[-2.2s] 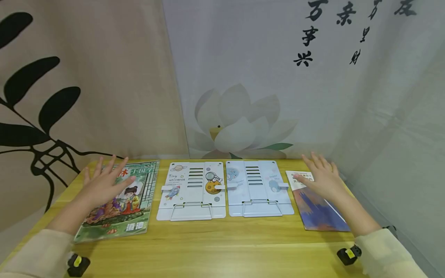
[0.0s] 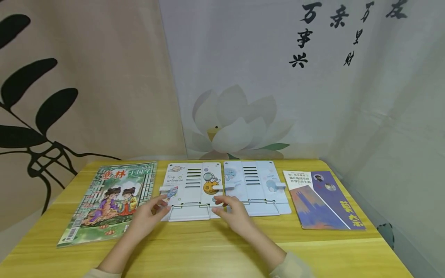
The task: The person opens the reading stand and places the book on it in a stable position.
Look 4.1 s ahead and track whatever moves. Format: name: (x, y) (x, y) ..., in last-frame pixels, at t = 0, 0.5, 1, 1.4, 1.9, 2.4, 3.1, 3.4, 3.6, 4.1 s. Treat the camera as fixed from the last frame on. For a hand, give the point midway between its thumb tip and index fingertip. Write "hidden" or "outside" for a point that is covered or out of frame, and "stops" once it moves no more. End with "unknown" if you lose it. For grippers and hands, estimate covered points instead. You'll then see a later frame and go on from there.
left hand: (166, 201) (168, 208) (168, 210) (169, 209) (169, 211) (168, 202) (163, 176) stops
right hand: (209, 203) (204, 208) (202, 208) (202, 207) (201, 208) (203, 200) (217, 177) (215, 174) stops

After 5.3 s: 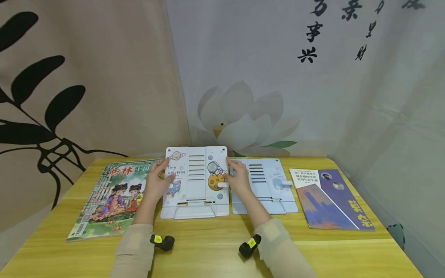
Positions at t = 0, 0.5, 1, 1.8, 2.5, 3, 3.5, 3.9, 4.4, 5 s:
white astronaut-print reading stand: (196, 181) (193, 179) (191, 179) (186, 184) (182, 189) (181, 190) (181, 189) (181, 189) (183, 188) (190, 189)
left hand: (168, 165) (164, 160) (166, 156) (170, 152) (180, 154) (174, 155) (173, 153) (173, 153) (178, 153) (196, 155)
right hand: (221, 165) (220, 163) (219, 166) (201, 186) (183, 194) (197, 198) (201, 202) (202, 202) (203, 199) (204, 198)

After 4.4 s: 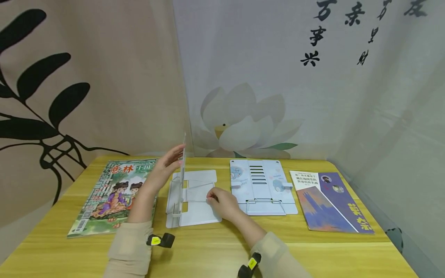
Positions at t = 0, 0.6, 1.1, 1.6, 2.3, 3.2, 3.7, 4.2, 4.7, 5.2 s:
white astronaut-print reading stand: (184, 188) (191, 188) (195, 188) (194, 187) (194, 186) (194, 192) (193, 193) (194, 190) (197, 183) (196, 175)
left hand: (181, 153) (198, 155) (206, 158) (196, 150) (202, 140) (181, 146) (171, 149) (168, 153) (167, 151) (168, 144)
right hand: (203, 199) (205, 198) (205, 198) (207, 189) (200, 189) (218, 184) (222, 175) (225, 163) (225, 154) (223, 148)

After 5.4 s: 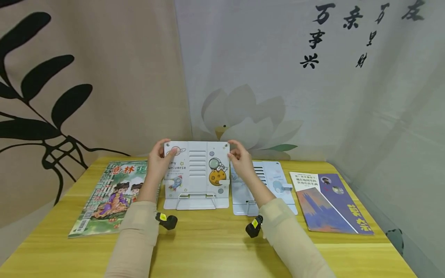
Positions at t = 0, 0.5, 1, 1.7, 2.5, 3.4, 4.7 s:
green illustrated magazine: (120, 195) (120, 195) (120, 195) (120, 195) (120, 196) (117, 198) (110, 189)
left hand: (169, 144) (165, 146) (146, 163) (95, 184) (84, 194) (87, 194) (70, 195)
right hand: (224, 148) (223, 150) (208, 170) (169, 200) (148, 211) (146, 215) (143, 213)

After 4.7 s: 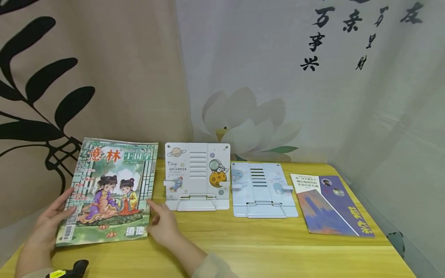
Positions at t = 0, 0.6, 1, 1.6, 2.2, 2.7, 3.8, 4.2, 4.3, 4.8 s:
green illustrated magazine: (111, 190) (111, 189) (125, 183) (150, 177) (177, 174) (185, 164) (196, 131) (195, 137) (196, 137) (202, 141)
left hand: (72, 196) (71, 196) (85, 189) (110, 180) (139, 175) (145, 158) (161, 125) (161, 130) (162, 131) (166, 133)
right hand: (144, 214) (148, 207) (160, 199) (183, 188) (207, 180) (216, 165) (224, 134) (222, 139) (222, 140) (226, 144)

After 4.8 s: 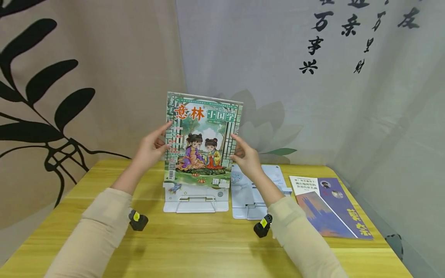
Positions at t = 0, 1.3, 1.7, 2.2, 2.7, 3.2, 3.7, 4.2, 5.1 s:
green illustrated magazine: (202, 142) (197, 164) stops
left hand: (167, 135) (166, 151) (200, 173) (239, 201) (244, 208) (245, 209) (247, 209) (248, 193) (242, 176)
right hand: (226, 146) (232, 164) (256, 181) (276, 200) (277, 208) (277, 209) (278, 210) (282, 196) (276, 180)

